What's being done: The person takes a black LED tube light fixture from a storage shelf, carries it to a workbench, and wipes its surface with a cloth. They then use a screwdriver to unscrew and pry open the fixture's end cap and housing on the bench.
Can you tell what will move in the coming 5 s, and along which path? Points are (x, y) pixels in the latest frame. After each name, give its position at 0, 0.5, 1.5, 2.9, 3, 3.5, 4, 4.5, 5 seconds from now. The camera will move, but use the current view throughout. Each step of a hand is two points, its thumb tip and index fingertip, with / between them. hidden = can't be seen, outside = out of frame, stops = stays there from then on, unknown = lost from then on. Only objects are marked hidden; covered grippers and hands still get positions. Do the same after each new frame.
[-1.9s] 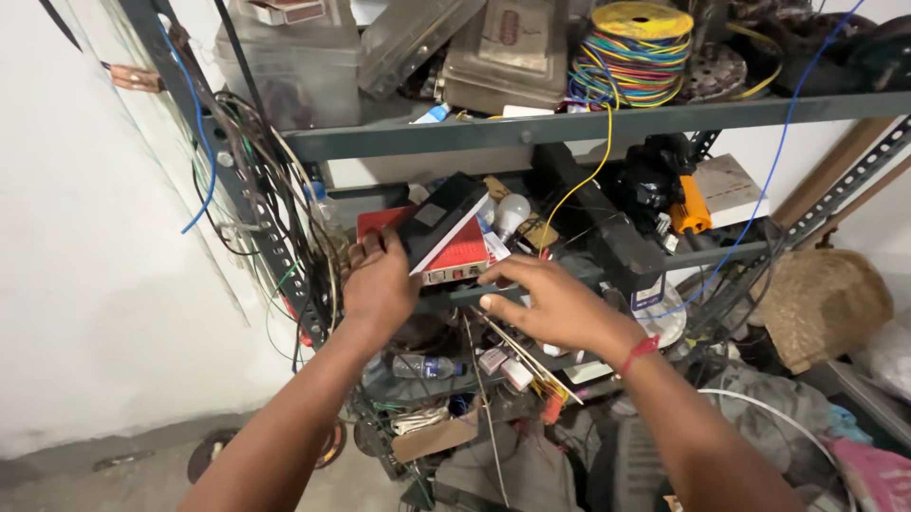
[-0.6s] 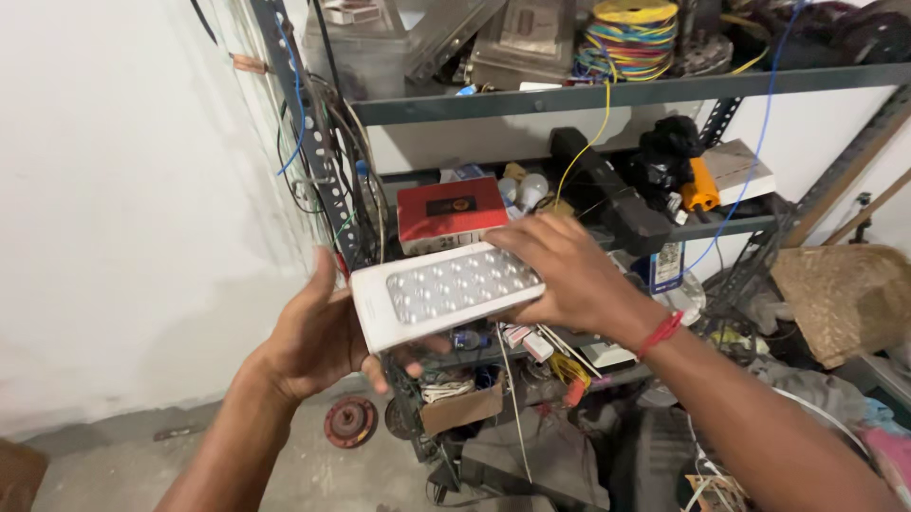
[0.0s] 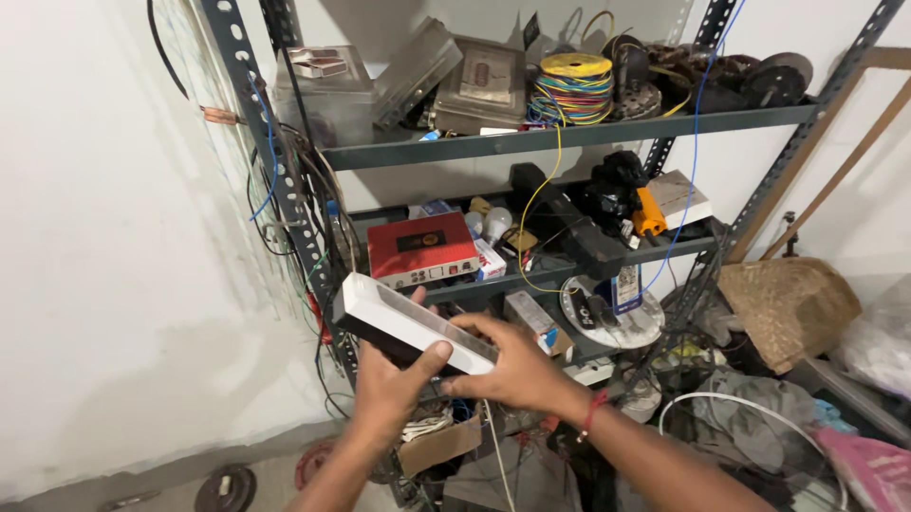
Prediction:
black and white LED light fixture: (416, 327) (356, 344) (432, 385) (601, 461) (598, 474) (566, 504) outside outside outside
left hand: (445, 349)/(413, 298) (361, 337)/(310, 304) (433, 366)/(401, 324) (535, 381)/(549, 422) (532, 383)/(558, 405) (530, 412)/(560, 407) (425, 464)/(464, 476) outside outside
right hand: (450, 390)/(451, 329) (507, 366)/(501, 330) (488, 390)/(468, 347) (595, 395)/(538, 397) (614, 418)/(561, 400) outside/(589, 424) outside outside/(304, 490) outside

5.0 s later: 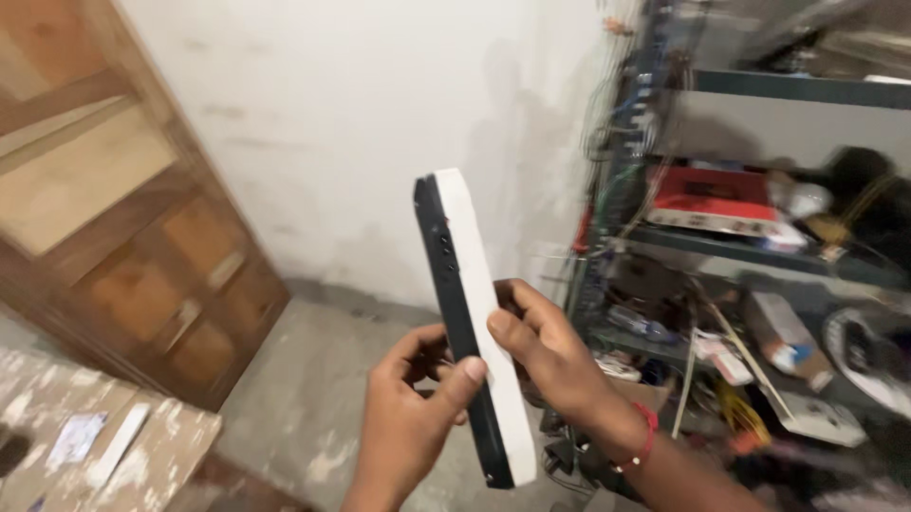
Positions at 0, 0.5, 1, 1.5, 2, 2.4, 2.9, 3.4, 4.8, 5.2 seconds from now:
black and white LED light fixture: (474, 327) (332, 382) (166, 393) outside outside outside outside outside outside outside
left hand: (476, 367)/(465, 340) (358, 398)/(361, 404) (202, 400)/(188, 404) outside outside outside outside outside outside outside
right hand: (498, 317)/(473, 308) (403, 380)/(365, 369) (220, 398)/(218, 377) (31, 467)/(39, 447) outside outside outside outside outside outside

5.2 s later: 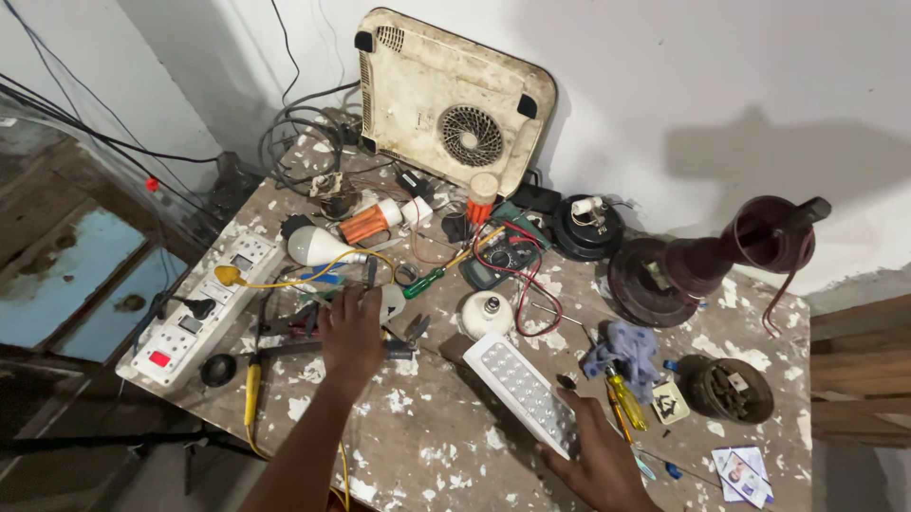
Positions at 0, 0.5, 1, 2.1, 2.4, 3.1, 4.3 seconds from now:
black and white LED light fixture: (521, 395) (498, 394) (503, 403) (494, 395) (493, 394) (506, 396) (489, 407)
left hand: (378, 331)/(378, 280) (454, 407)/(436, 359) (462, 373)/(443, 343) (465, 365)/(458, 340) (465, 367)/(455, 347) (482, 371)/(474, 350) (478, 388)/(455, 348)
right hand: (544, 451)/(563, 386) (520, 438)/(535, 384) (524, 406)/(519, 403) (512, 455)/(527, 390) (514, 453)/(526, 382) (533, 444)/(530, 385) (494, 471)/(519, 401)

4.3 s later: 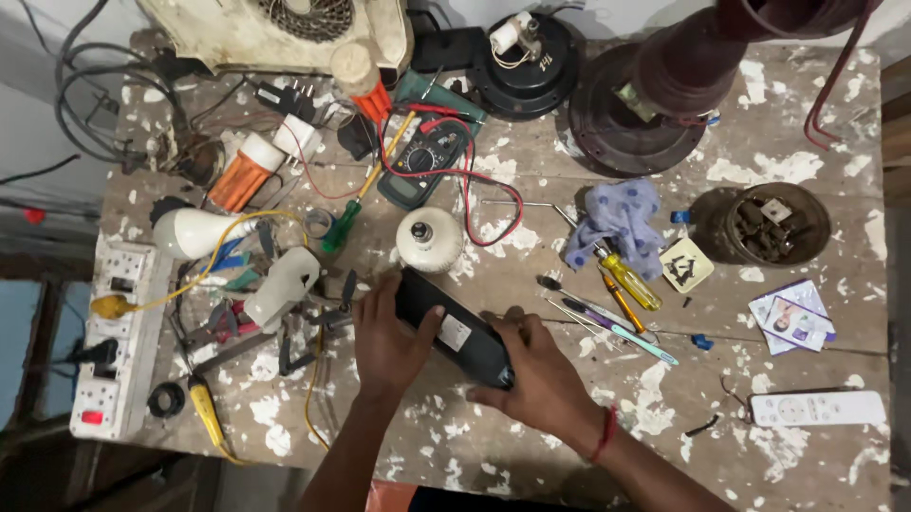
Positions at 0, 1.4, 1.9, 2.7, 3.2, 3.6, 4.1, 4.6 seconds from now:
black and white LED light fixture: (454, 330) (484, 339) (482, 331) (479, 333) (477, 334) (480, 334) (463, 314) (450, 331)
lavender polka-dot cloth: (616, 226) (616, 226) (616, 226) (535, 266) (451, 328) (503, 320) (475, 336) (451, 342)
left hand: (438, 311)/(396, 275) (445, 302)/(449, 292) (440, 293)/(431, 275) (438, 300)/(419, 268) (429, 313)/(420, 268) (437, 325)/(422, 266) (433, 327)/(421, 264) (439, 359)/(418, 279)
right hand: (476, 400)/(487, 312) (586, 243)/(610, 200) (644, 197)/(669, 185) (560, 251)/(572, 243) (489, 336)/(463, 328) (541, 332)/(519, 306) (483, 357)/(474, 322) (470, 346)/(460, 316)

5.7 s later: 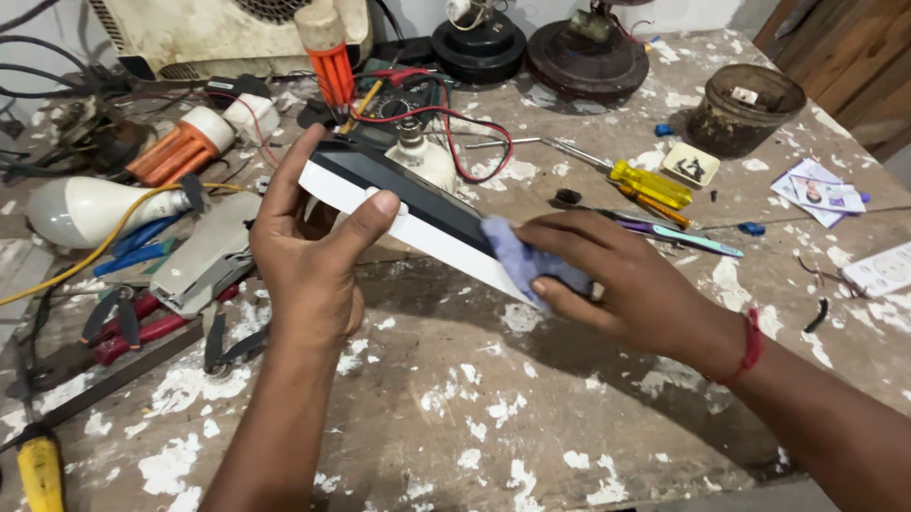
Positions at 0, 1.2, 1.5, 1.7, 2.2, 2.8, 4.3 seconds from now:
black and white LED light fixture: (424, 223) (425, 211) (413, 195) (420, 194) (383, 198) (402, 242) (373, 209)
lavender polka-dot cloth: (530, 265) (503, 224) (531, 203) (475, 191) (420, 219) (381, 233) (381, 158)
left hand: (390, 203)/(325, 133) (360, 185)/(308, 168) (320, 175)/(283, 175) (327, 175)/(297, 171) (296, 164)/(287, 156) (334, 177)/(295, 117) (421, 265)/(343, 114)
right hand: (543, 289)/(526, 236) (513, 248)/(506, 192) (538, 218)/(536, 171) (495, 221)/(484, 169) (470, 263)/(407, 232) (390, 258)/(364, 143) (347, 71)/(353, 105)

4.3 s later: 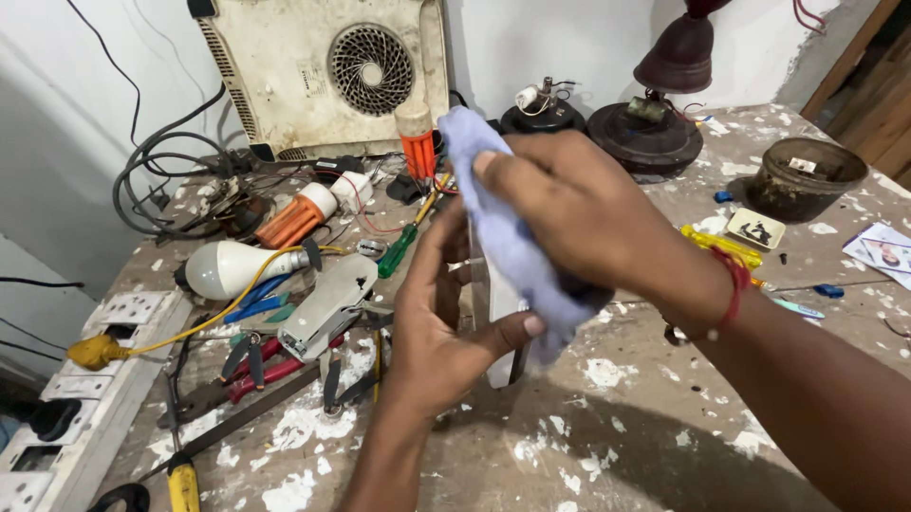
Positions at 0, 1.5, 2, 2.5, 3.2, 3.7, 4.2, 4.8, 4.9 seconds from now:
black and white LED light fixture: (498, 277) (431, 275) (409, 261) (415, 241) (502, 347) (384, 281) (436, 306) (457, 292) (479, 286)
lavender polka-dot cloth: (510, 235) (500, 379) (527, 366) (511, 357) (508, 306) (499, 428) (646, 276) (626, 120) (603, 136)
left hand: (546, 327)/(470, 198) (386, 260)/(420, 231) (309, 265)/(355, 223) (372, 247)/(434, 213) (459, 278)/(514, 267) (307, 273)/(346, 227) (361, 265)/(412, 249) (440, 272)/(449, 233) (478, 277)/(467, 233)
right hand: (488, 168)/(479, 191) (476, 358)/(503, 260) (507, 368)/(519, 275) (504, 313)/(498, 248) (491, 192)/(534, 126) (469, 420)/(491, 294) (639, 231)/(637, 224) (616, 94)/(631, 68) (589, 131)/(609, 106)

